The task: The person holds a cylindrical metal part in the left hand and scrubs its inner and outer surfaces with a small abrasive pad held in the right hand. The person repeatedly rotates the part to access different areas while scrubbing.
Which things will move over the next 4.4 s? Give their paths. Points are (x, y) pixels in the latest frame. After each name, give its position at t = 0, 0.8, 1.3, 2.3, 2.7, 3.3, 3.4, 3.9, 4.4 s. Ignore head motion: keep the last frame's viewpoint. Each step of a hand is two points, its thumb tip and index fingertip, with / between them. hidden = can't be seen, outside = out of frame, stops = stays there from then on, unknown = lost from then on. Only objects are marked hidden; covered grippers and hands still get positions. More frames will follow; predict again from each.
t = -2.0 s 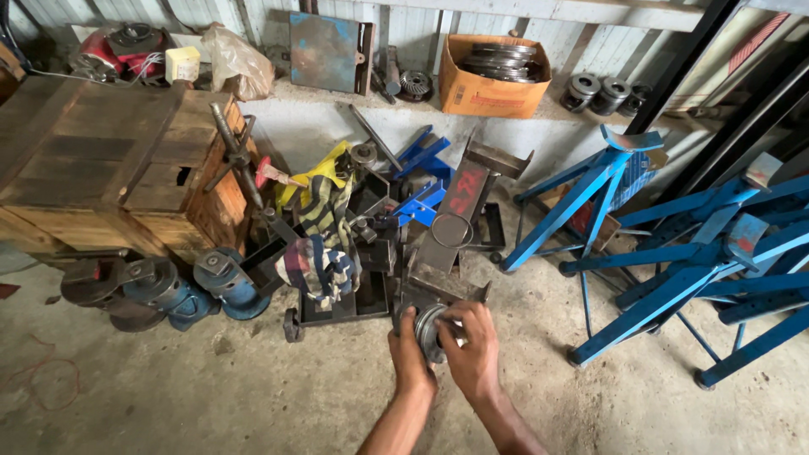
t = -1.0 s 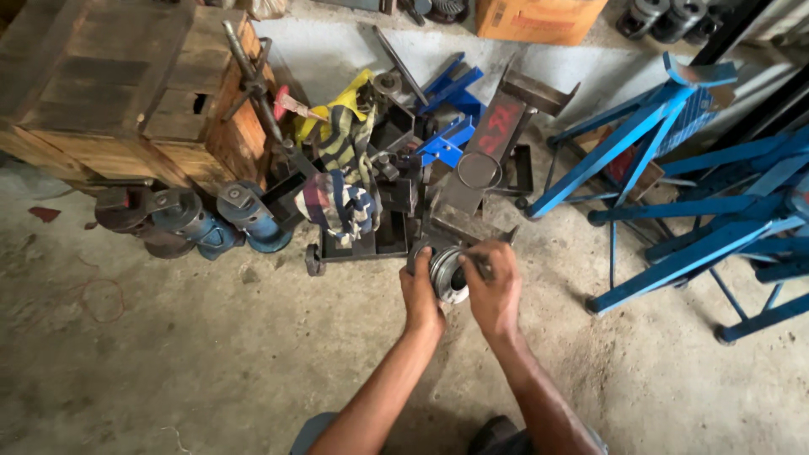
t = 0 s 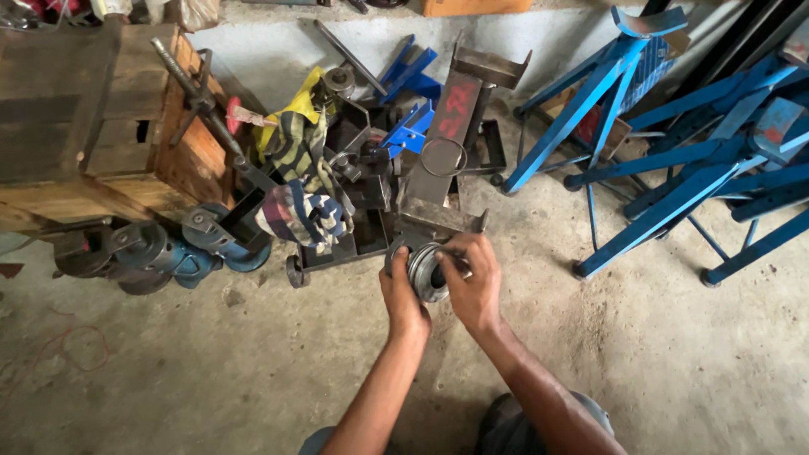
grey metal piston: (423, 270) (422, 269) (421, 266) (411, 260) stops
small piece of sandpaper: (459, 264) (454, 262) (448, 267) (427, 281) (430, 281) (433, 277) (433, 278) (434, 282) (431, 284)
left hand: (400, 251)/(403, 249) (396, 252)/(400, 249) (397, 250)/(399, 248) (381, 250)/(398, 245) stops
right hand: (440, 255)/(447, 248) (439, 256)/(446, 248) (436, 260)/(444, 252) (412, 281)/(420, 271) (414, 280)/(422, 272) (417, 276)/(424, 268) (418, 278)/(424, 268) (420, 282)/(425, 274) (418, 284)/(423, 274)

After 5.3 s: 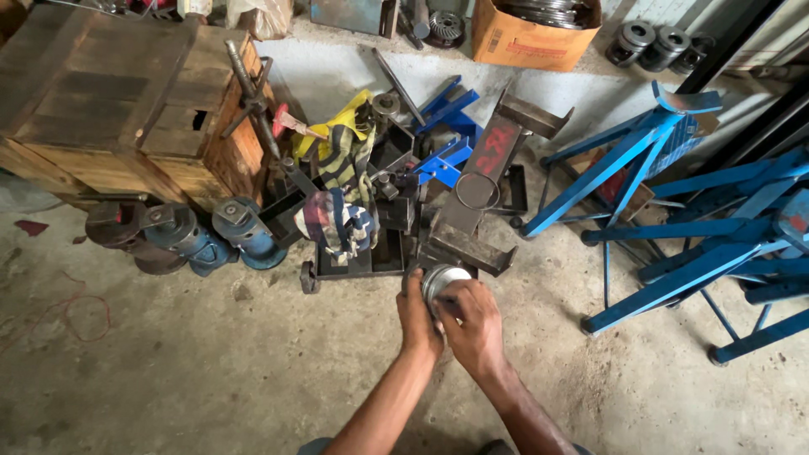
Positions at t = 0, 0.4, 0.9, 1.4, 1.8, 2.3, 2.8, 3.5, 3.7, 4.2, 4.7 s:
grey metal piston: (441, 286) (442, 285) (441, 288) (446, 293) (427, 274) (417, 276) (429, 279) (423, 279) stops
small piece of sandpaper: (451, 307) (451, 307) (457, 301) (468, 299) (476, 291) (469, 302) (475, 294) (468, 296) stops
left hand: (415, 272)/(429, 278) (419, 269)/(430, 277) (422, 272)/(431, 276) (429, 270)/(440, 272) (396, 261)/(415, 254) (384, 268)/(405, 255) (399, 272)/(420, 260) (392, 277)/(420, 262) stops
right hand: (438, 306)/(447, 296) (440, 306)/(447, 296) (443, 298)/(452, 291) (452, 294)/(462, 288) (459, 288)/(466, 283) (468, 285)/(465, 283) (472, 282)/(474, 281) (466, 282)/(467, 284) stops

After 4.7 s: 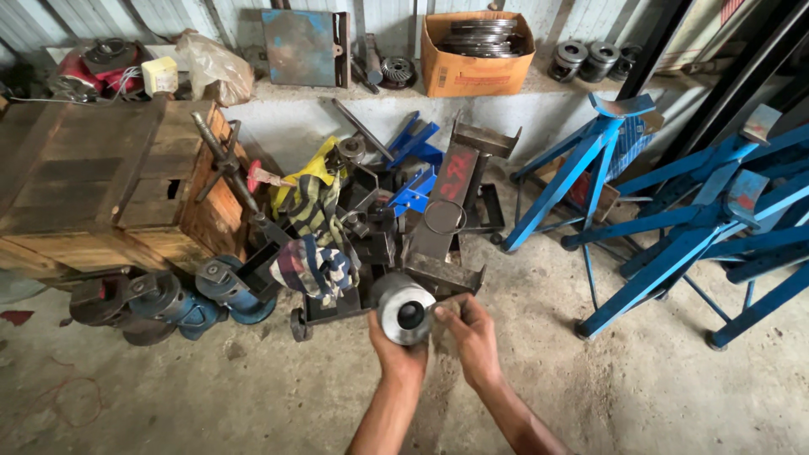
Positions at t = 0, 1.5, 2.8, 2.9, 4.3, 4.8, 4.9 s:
grey metal piston: (404, 310) (417, 314) (411, 317) (406, 313) (414, 316) (411, 298) (427, 290)
small piece of sandpaper: (444, 326) (469, 311) (463, 316) (456, 319) (472, 312) (456, 312) (463, 321)
left hand: (373, 310)/(396, 293) (382, 311)/(409, 295) (379, 312)/(398, 297) (373, 312)/(392, 297) (382, 312)/(401, 296) (383, 301)/(402, 286) (405, 298)/(406, 280)
right hand: (440, 309)/(441, 310) (472, 291)/(474, 288) (447, 306)/(453, 306) (441, 309)/(449, 312) (468, 295)/(475, 296) (451, 309)/(453, 305) (463, 299)/(466, 295)

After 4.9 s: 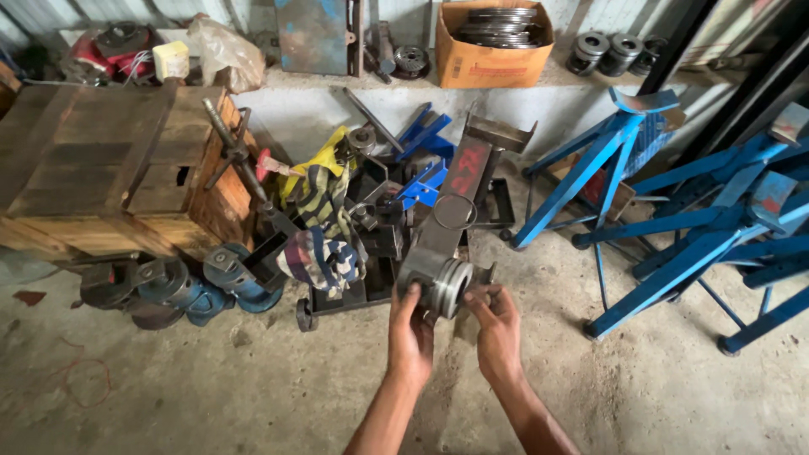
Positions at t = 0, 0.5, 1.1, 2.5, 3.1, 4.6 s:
grey metal piston: (435, 283) (438, 285) (402, 299) (427, 309) (417, 307) (419, 300)
small piece of sandpaper: (470, 316) (483, 299) (464, 317) (471, 304) (464, 309) (461, 315)
left hand: (412, 291)/(414, 272) (403, 281)/(423, 270) (359, 293)/(399, 273) (386, 299)/(426, 288) (376, 299)/(415, 285) (381, 290)/(419, 280)
right hand: (471, 294)/(475, 291) (474, 296)/(482, 291) (465, 299)/(467, 295) (458, 303)/(465, 297) (451, 307)/(458, 300) (455, 302)/(458, 304)

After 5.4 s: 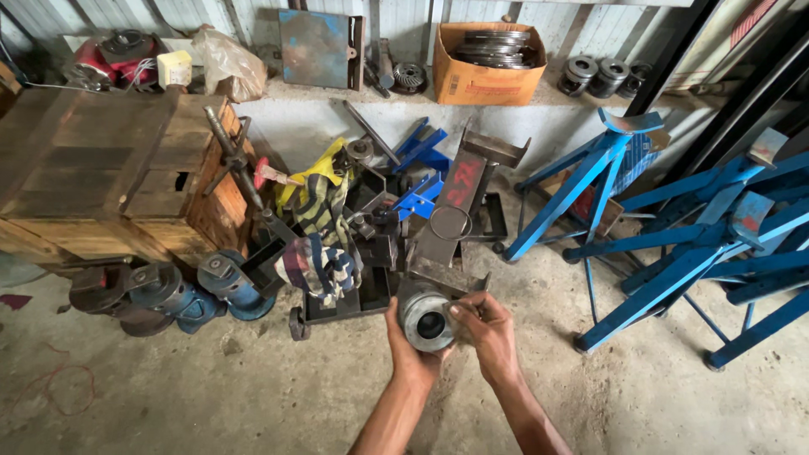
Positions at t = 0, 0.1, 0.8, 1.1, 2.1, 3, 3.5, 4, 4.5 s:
grey metal piston: (426, 317) (419, 316) (431, 320) (412, 314) (403, 313) (421, 316) (424, 315) (423, 307) (423, 308)
small piece of sandpaper: (464, 318) (458, 330) (493, 313) (485, 320) (460, 310) (464, 315) (443, 308) (443, 312) (450, 313)
left hand: (391, 303)/(429, 295) (384, 301)/(423, 293) (394, 306)/(433, 302) (373, 306)/(410, 294) (363, 310)/(400, 296) (379, 308)/(414, 296) (394, 312)/(421, 301) (390, 307)/(415, 296) (391, 307)/(413, 293)
right hand: (456, 308)/(460, 311) (453, 314)/(458, 316) (497, 293)/(500, 286) (489, 296)/(502, 291) (472, 314)/(461, 290) (459, 314)/(457, 303) (457, 319)/(446, 304) (456, 320)/(443, 305) (463, 321)/(452, 304)

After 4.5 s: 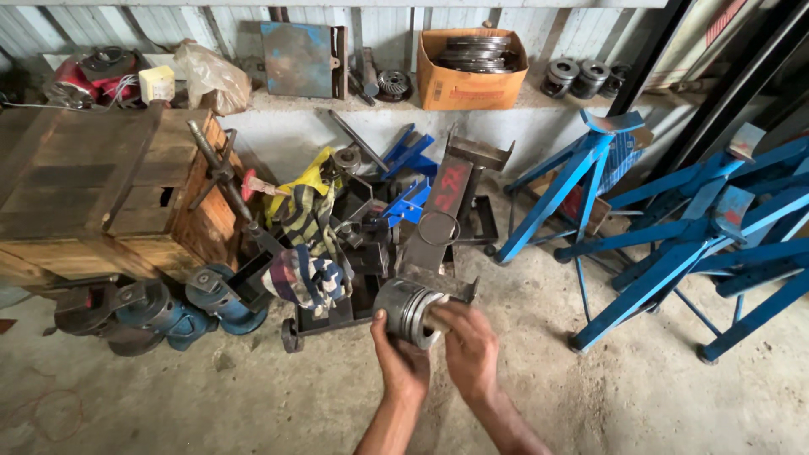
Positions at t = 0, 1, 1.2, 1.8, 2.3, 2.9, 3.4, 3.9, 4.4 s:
small piece of sandpaper: (436, 316) (424, 331) (445, 306) (464, 299) (462, 294) (443, 312) (430, 325) (445, 308) (448, 300)
left hand: (377, 314)/(400, 298) (384, 306)/(413, 303) (389, 310)/(414, 302) (371, 306)/(395, 293) (401, 307)/(397, 284) (384, 299)/(404, 297) (390, 304)/(404, 301) stops
right hand: (449, 324)/(437, 307) (439, 338)/(423, 325) (454, 318)/(439, 305) (464, 305)/(462, 291) (455, 314)/(455, 291) (452, 313)/(441, 303) (431, 325)/(415, 328) (441, 306)/(423, 312) (450, 311)/(437, 305)

